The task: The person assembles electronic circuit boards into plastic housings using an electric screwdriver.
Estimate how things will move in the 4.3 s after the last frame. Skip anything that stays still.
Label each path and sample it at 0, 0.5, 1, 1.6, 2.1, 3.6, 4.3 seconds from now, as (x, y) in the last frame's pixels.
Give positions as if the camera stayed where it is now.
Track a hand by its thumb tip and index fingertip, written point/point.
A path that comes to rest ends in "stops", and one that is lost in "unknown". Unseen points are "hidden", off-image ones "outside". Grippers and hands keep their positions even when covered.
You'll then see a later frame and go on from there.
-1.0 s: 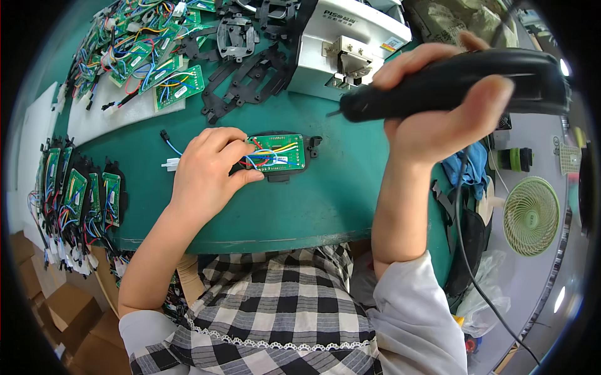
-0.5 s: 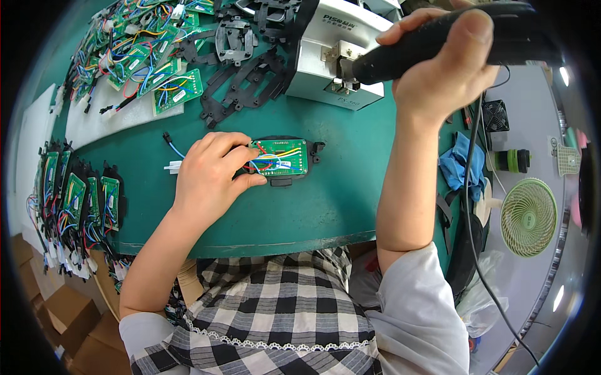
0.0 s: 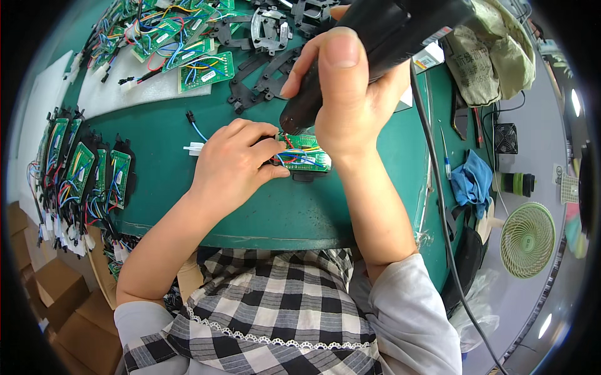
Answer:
black electric screwdriver: (366, 52) (371, 52) (487, 62) (398, 85) (367, 86) (418, 142) (376, 119)
green wired circuit board in black plastic housing: (298, 156) (298, 154) (298, 153) (298, 157) (298, 169) hidden hidden
left hand: (279, 172)/(277, 149) (279, 172)/(278, 146) (274, 162)/(273, 147) (276, 153)/(271, 145) (275, 152)/(273, 145) (207, 70)/(197, 53) (350, 182)/(338, 169)
right hand: (308, 39)/(331, 28) (364, 41)/(337, 10) (535, 68)/(499, 29) (399, 95)/(357, 31) (342, 142)/(304, 54) (455, 122)/(432, 119) (371, 115)/(403, 101)

